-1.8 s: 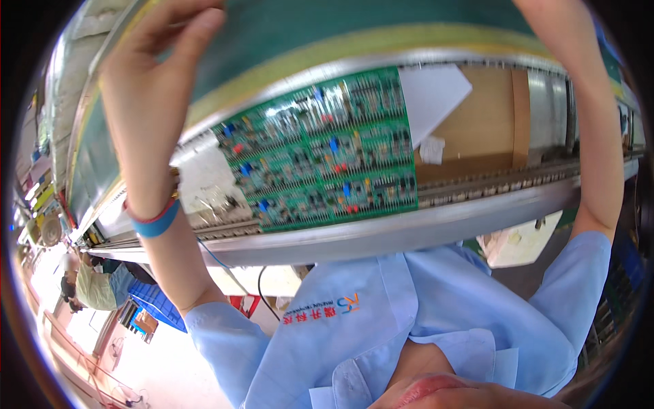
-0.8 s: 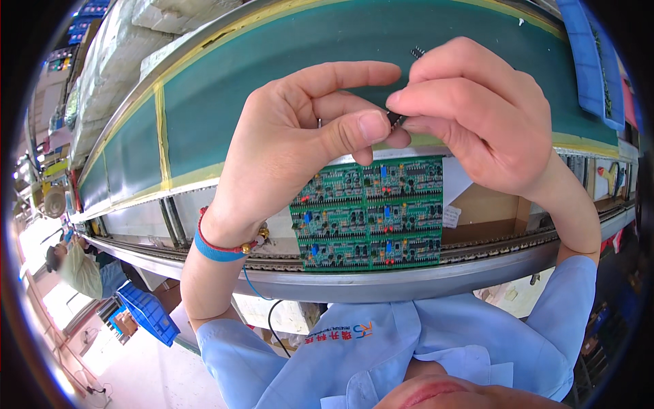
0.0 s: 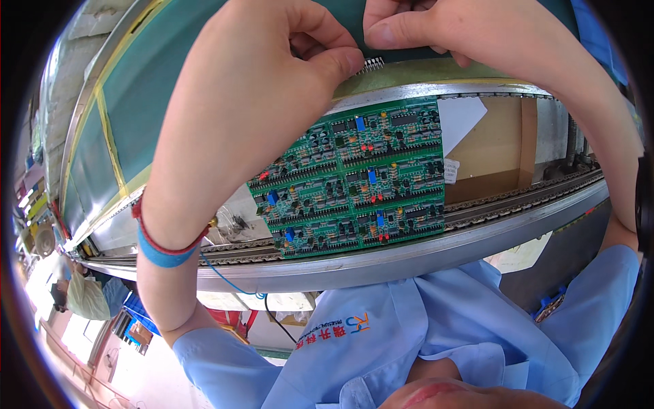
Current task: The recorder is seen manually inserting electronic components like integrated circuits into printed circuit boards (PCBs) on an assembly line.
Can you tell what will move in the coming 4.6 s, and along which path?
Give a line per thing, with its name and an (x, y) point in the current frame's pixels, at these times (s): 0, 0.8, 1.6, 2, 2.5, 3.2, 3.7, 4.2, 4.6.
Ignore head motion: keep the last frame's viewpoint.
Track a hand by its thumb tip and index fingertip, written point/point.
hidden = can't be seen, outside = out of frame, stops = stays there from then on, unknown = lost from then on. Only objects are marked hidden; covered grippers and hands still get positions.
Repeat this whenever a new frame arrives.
black DIP integrated circuit chip: (370, 64) (373, 64) (385, 75) (397, 82) (429, 131) (419, 155) (416, 163) (432, 158) (426, 167)
right hand: (381, 43)/(403, 54) (392, 64)/(410, 69) (418, 80)/(412, 58) (418, 76)/(417, 52) (465, 116)/(421, 95) (461, 192)/(455, 173) (439, 162)/(437, 154) (444, 165)/(446, 153) (450, 161)/(445, 150)

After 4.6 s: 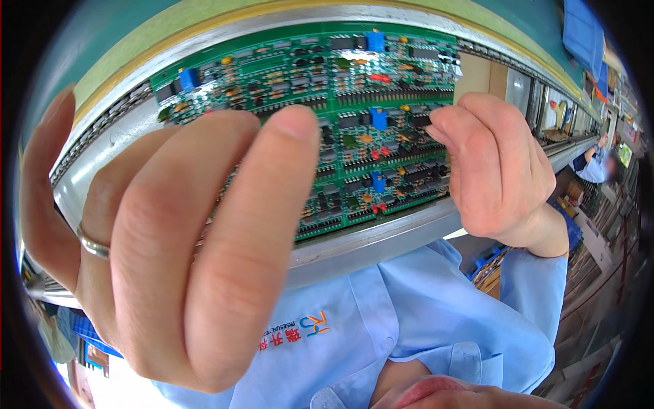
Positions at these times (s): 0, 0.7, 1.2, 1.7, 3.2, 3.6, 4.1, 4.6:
left hand: (225, 261)/(219, 248) (232, 183)/(259, 144) (151, 175)/(132, 184) (242, 121)/(177, 137) outside (322, 21)/outside (309, 28)/outside (289, 22)/outside
right hand: (443, 117)/(452, 101) (448, 135)/(447, 112) (523, 96)/(514, 51) unknown

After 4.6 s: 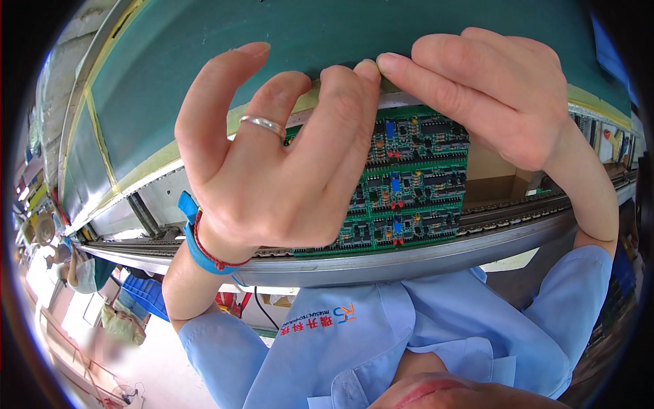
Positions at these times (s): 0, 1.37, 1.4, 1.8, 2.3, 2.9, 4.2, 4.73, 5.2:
black DIP integrated circuit chip: hidden (351, 81) (351, 84) (327, 155) (335, 139) (337, 144) (320, 143) hidden hidden
left hand: (312, 111)/(358, 67) (314, 84)/(314, 73) (312, 93)/(310, 79) (296, 178)/(284, 148) (232, 189)/(223, 171) (235, 206)/(232, 192) (294, 152)/(303, 142) (303, 166)/(292, 156) (299, 183)/(304, 159)
right hand: (448, 106)/(387, 58) (357, 76)/(373, 74) (354, 82)/(371, 78) (344, 159)/(344, 125) (364, 141)/(344, 137) (369, 142)/(337, 133) (469, 134)/(419, 77) (434, 146)/(392, 108) (383, 137)/(368, 110)

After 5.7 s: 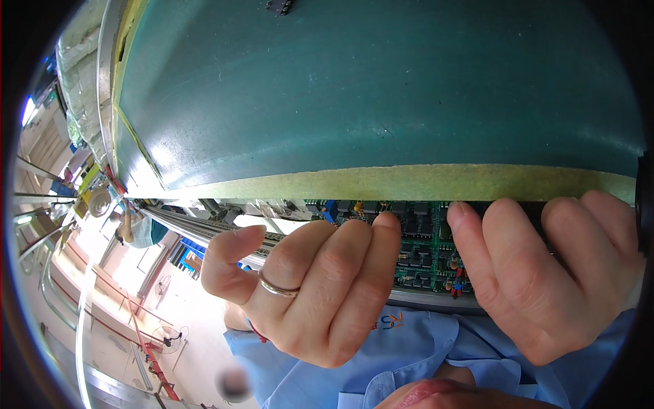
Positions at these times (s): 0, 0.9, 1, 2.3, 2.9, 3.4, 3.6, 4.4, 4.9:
black DIP integrated circuit chip: hidden hidden hidden hidden (405, 210) hidden hidden hidden (397, 223)
left hand: (380, 240)/(375, 223) (379, 252)/(385, 222) (376, 243)/(377, 209) (405, 242)/(400, 226) (381, 234)/(363, 217) (367, 210)/(383, 213) (368, 208)/(390, 212) (380, 238)/(399, 207) (256, 55)/(237, 27)
right hand: (419, 214)/(404, 185) (488, 250)/(478, 220) unknown

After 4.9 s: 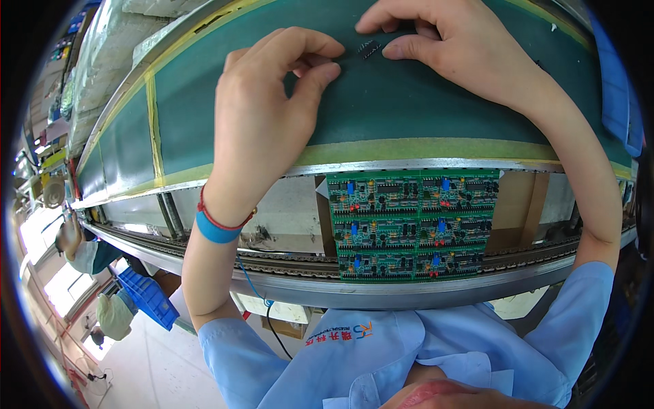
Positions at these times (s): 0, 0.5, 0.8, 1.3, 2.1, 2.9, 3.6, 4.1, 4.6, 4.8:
black DIP integrated circuit chip: (369, 48) (374, 63) (467, 190) (466, 309) (456, 306) (450, 320) (447, 322) (453, 322) (454, 323) (451, 319)
left hand: (329, 71)/(330, 51) (377, 92)/(354, 62) (407, 205)/(405, 169) (417, 286)/(454, 309) (408, 283)/(435, 305) (400, 296)/(426, 326) (404, 297)/(432, 320) (403, 295)/(429, 321) (399, 301)/(422, 317) (393, 299)/(418, 317)
right hand: (391, 48)/(382, 27) (398, 86)/(382, 54) (472, 230)/(445, 163) (471, 330)/(460, 270) (460, 321)/(456, 276) (453, 330)/(454, 289) (450, 330)/(450, 296) (454, 336)/(456, 292) (456, 354)/(455, 282) (453, 341)/(455, 280)

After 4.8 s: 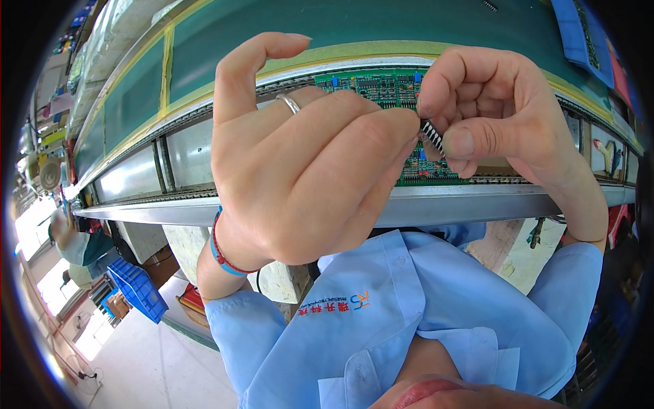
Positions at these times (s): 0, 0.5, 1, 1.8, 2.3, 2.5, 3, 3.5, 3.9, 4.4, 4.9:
black DIP integrated circuit chip: (432, 136) (426, 138) (422, 139) (425, 142) (429, 142) (429, 143) (432, 157) (432, 162) (421, 167) (422, 163) (412, 121)
left hand: (368, 128)/(393, 123) (356, 122)/(386, 123) (363, 124)/(379, 128) (361, 132)/(396, 128) (370, 132)/(385, 126) (383, 135)/(391, 130) (387, 132)/(396, 139) (374, 145)/(387, 147) (359, 151)/(380, 151) (361, 155)/(380, 153) (382, 139)/(379, 105)

